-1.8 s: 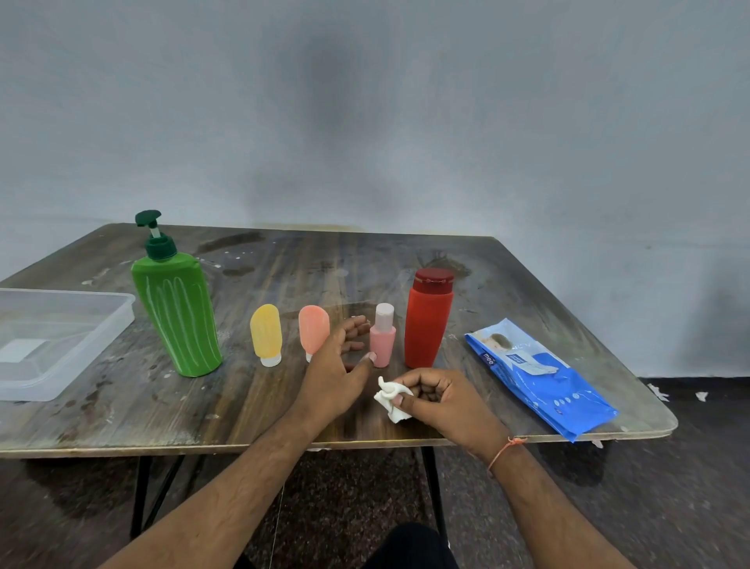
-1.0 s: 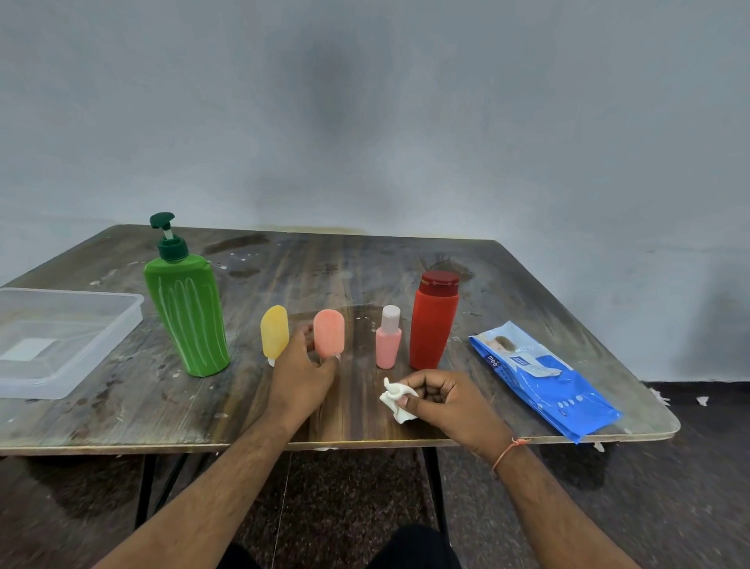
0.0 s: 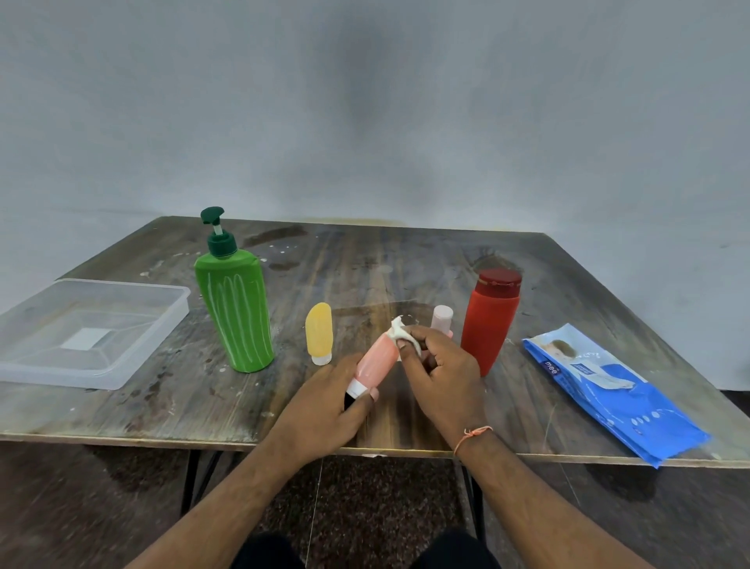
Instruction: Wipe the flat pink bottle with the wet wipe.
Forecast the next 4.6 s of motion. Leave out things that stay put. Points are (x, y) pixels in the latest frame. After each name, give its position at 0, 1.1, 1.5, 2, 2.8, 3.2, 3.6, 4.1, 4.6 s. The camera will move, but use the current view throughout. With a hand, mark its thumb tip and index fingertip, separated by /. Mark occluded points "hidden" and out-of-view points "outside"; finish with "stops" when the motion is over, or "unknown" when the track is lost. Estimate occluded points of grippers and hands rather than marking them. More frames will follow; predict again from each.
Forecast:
flat pink bottle: (375, 363) (375, 367) (376, 347) (371, 344) (361, 341) (364, 347) (367, 343) (369, 350) (371, 348)
white wet wipe: (402, 332) (378, 349) (366, 360) (364, 363) (361, 367) (393, 338) (362, 368) (401, 335) (403, 334)
left hand: (375, 391)/(373, 364) (374, 389)/(372, 366) (365, 381)/(369, 354) (365, 383)/(370, 353) (358, 375)/(363, 358) (361, 379)/(366, 359) (361, 373)/(374, 350) (365, 381)/(373, 342) (367, 372)/(359, 333)
right hand: (407, 343)/(405, 325) (394, 361)/(382, 339) (386, 368)/(373, 350) (384, 373)/(368, 352) (377, 376)/(366, 356) (405, 345)/(402, 323) (379, 375)/(369, 354) (409, 342)/(406, 322) (411, 340)/(408, 321)

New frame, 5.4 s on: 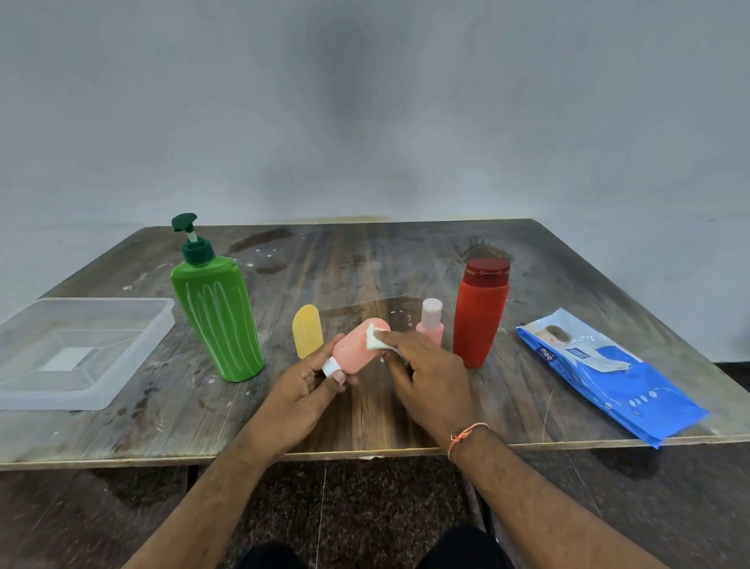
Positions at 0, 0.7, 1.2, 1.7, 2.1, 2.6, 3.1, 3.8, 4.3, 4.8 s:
flat pink bottle: (357, 347) (363, 349) (372, 343) (373, 348) (366, 363) (364, 349) (362, 339) (356, 329) (359, 335) (354, 332)
white wet wipe: (377, 339) (387, 331) (357, 356) (358, 355) (375, 337) (394, 327) (395, 325) (359, 359) (359, 359) (362, 372)
left hand: (337, 373)/(338, 337) (346, 386)/(351, 346) (350, 388)/(349, 345) (353, 393)/(355, 353) (354, 392)/(352, 347) (344, 389)/(344, 346) (351, 377)/(354, 345) (350, 359)/(365, 362) (351, 363)/(364, 347) (341, 356)/(352, 342)
right hand: (392, 351)/(382, 329) (401, 340)/(396, 318) (376, 363)/(363, 343) (377, 366)/(362, 344) (393, 349)/(382, 324) (400, 333)/(399, 310) (394, 334)/(396, 324) (372, 363)/(368, 349) (374, 366)/(365, 349) (372, 375)/(362, 363)

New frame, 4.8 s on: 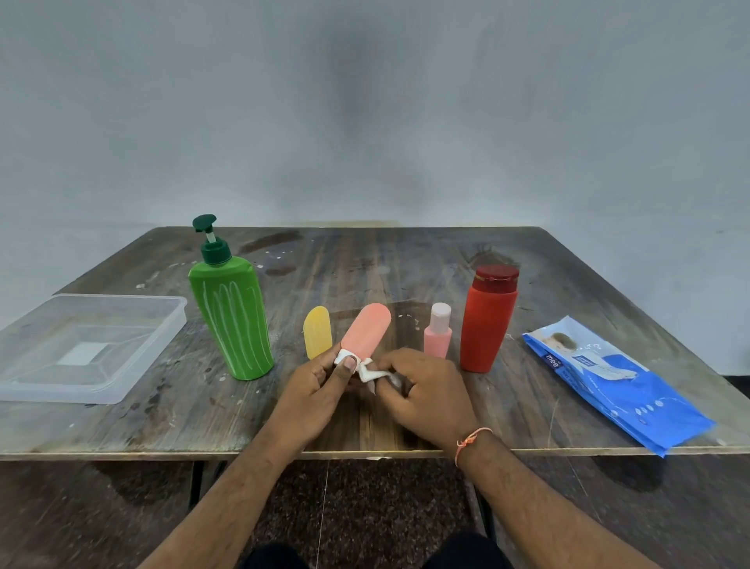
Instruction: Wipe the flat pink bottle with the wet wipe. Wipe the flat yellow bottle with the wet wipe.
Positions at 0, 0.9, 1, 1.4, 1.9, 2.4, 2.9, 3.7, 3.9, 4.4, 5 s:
flat pink bottle: (364, 333) (384, 349) (387, 347) (390, 345) (397, 341) (391, 332) stops
flat yellow bottle: (318, 334) (318, 334) (318, 334) (318, 334) (318, 334) (318, 334) (314, 331) (341, 363) (347, 367) (351, 352) (348, 362)
white wet wipe: (370, 373) (423, 397) (424, 397) (423, 397) (421, 399) (422, 397) (421, 397) (366, 364) (369, 333) (331, 378) (343, 353)
left hand: (350, 357)/(361, 344) (374, 373)/(362, 354) (375, 372)/(363, 354) (386, 369)/(370, 360) (392, 363)/(378, 334) (342, 356)/(324, 346) (336, 356)/(296, 332) (337, 383)/(340, 378) (341, 390)/(342, 382) (338, 392)/(345, 378) (341, 392)/(347, 360)
right hand: (380, 377)/(371, 365) (424, 393)/(418, 386) (425, 393)/(419, 386) (425, 392)/(419, 384) (422, 394)/(416, 384) (422, 393)/(418, 387) (421, 392)/(417, 386) (370, 366)/(364, 353) (375, 343)/(374, 328) (345, 385)/(333, 369) (358, 367)/(346, 345)

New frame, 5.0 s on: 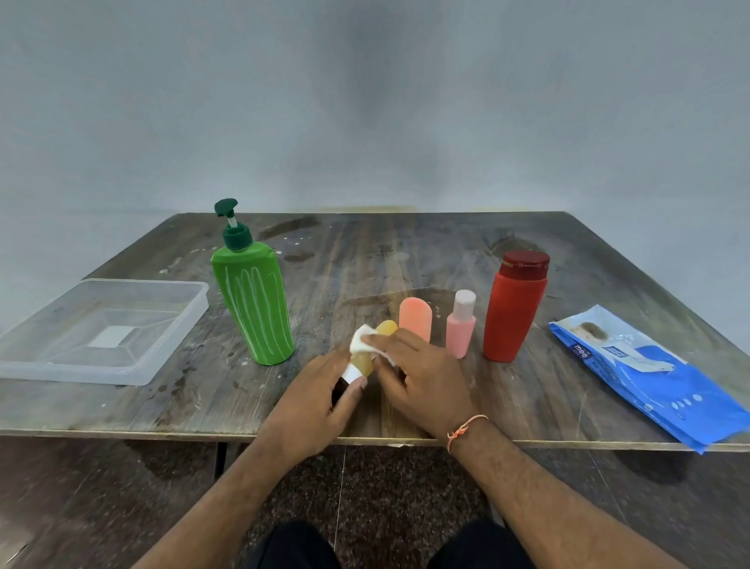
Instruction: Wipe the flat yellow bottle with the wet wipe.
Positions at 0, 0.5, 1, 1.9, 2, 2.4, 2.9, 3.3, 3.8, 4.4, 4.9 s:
flat yellow bottle: (371, 350) (364, 344) (360, 334) (358, 338) (358, 336) (364, 341) (374, 338) (353, 328) (357, 331) (349, 321) (365, 338)
white wet wipe: (364, 340) (384, 320) (366, 332) (384, 321) (378, 326) (372, 331) (348, 359) (345, 364) (344, 364) (351, 357) (387, 324)
left hand: (363, 379)/(369, 347) (355, 371)/(361, 346) (348, 361)/(356, 368) (336, 350)/(357, 366) (336, 352)/(355, 370) (347, 360)/(365, 358) (350, 372)/(360, 334) (341, 371)/(336, 327) (342, 367)/(347, 328) (338, 355)/(337, 332) (353, 368)/(364, 360)
right hand: (380, 354)/(368, 332) (401, 333)/(395, 309) (385, 343)/(374, 322) (402, 334)/(395, 310) (393, 340)/(386, 317) (386, 341)/(380, 324) (368, 367)/(351, 348) (363, 365)/(347, 351) (363, 365)/(346, 349) (372, 357)/(357, 341) (401, 331)/(397, 310)

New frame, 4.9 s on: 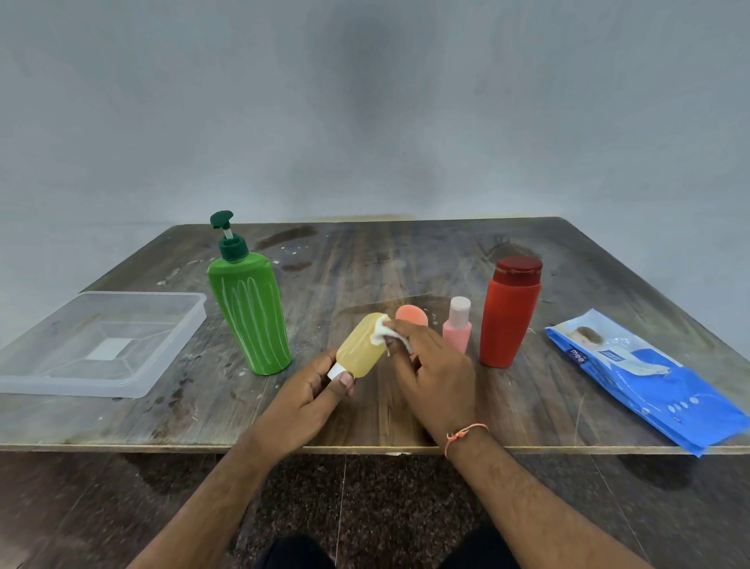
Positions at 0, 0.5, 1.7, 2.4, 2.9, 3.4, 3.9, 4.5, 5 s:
flat yellow bottle: (361, 346) (360, 337) (370, 347) (371, 342) (364, 351) (359, 342) (356, 330) stops
white wet wipe: (383, 332) (357, 356) (347, 372) (347, 363) (394, 327) (396, 328) (369, 354) (386, 342) (362, 376)
left hand: (349, 376)/(360, 368) (348, 366)/(359, 364) (354, 386)/(364, 348) (354, 381)/(362, 354) (352, 379)/(349, 340) (347, 375)/(348, 339) (349, 365)/(360, 366) (354, 367)/(359, 378) (350, 367)/(360, 375)
right hand: (397, 339)/(392, 318) (374, 363)/(365, 344) (368, 379)/(348, 359) (372, 369)/(350, 346) (402, 331)/(400, 306) (394, 332)/(389, 333) (367, 356)/(371, 371) (386, 341)/(381, 343) (356, 378)/(385, 398)

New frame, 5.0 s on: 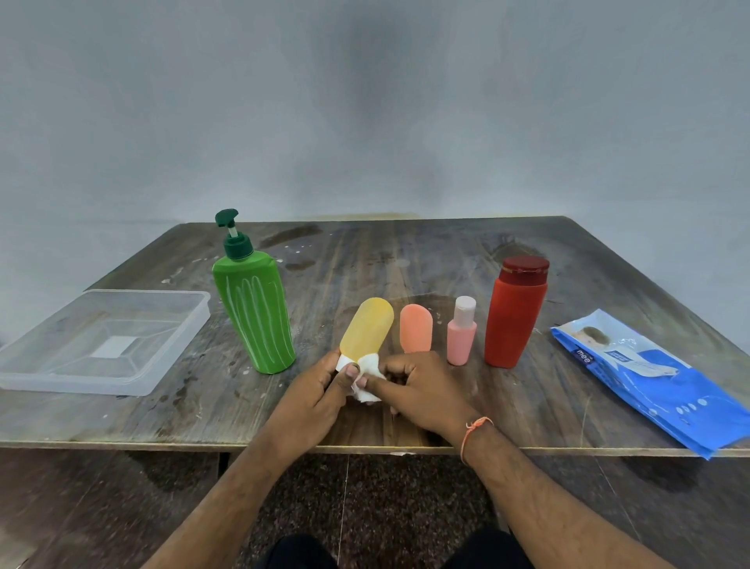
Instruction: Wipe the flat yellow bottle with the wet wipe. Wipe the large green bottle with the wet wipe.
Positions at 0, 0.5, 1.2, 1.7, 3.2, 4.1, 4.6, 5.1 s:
large green pump bottle: (254, 303) (254, 303) (254, 303) (254, 303) (259, 305) (304, 324) (314, 323) (310, 323)
white wet wipe: (367, 375) (396, 340) (386, 386) (414, 388) (410, 387) (394, 392) (334, 371) (316, 384)
left hand: (354, 367)/(365, 374) (358, 374)/(361, 386) (362, 367)/(363, 354) (379, 360)/(367, 358) (224, 301)/(276, 296) (267, 319)/(307, 313) (285, 317)/(324, 325) (272, 316)/(330, 337)
right hand: (361, 377)/(390, 397) (396, 336)/(389, 346) (385, 384)/(390, 395) (413, 386)/(412, 390) (409, 385)/(405, 385) (395, 388)/(390, 392) (344, 376)/(338, 363) (333, 388)/(321, 372)

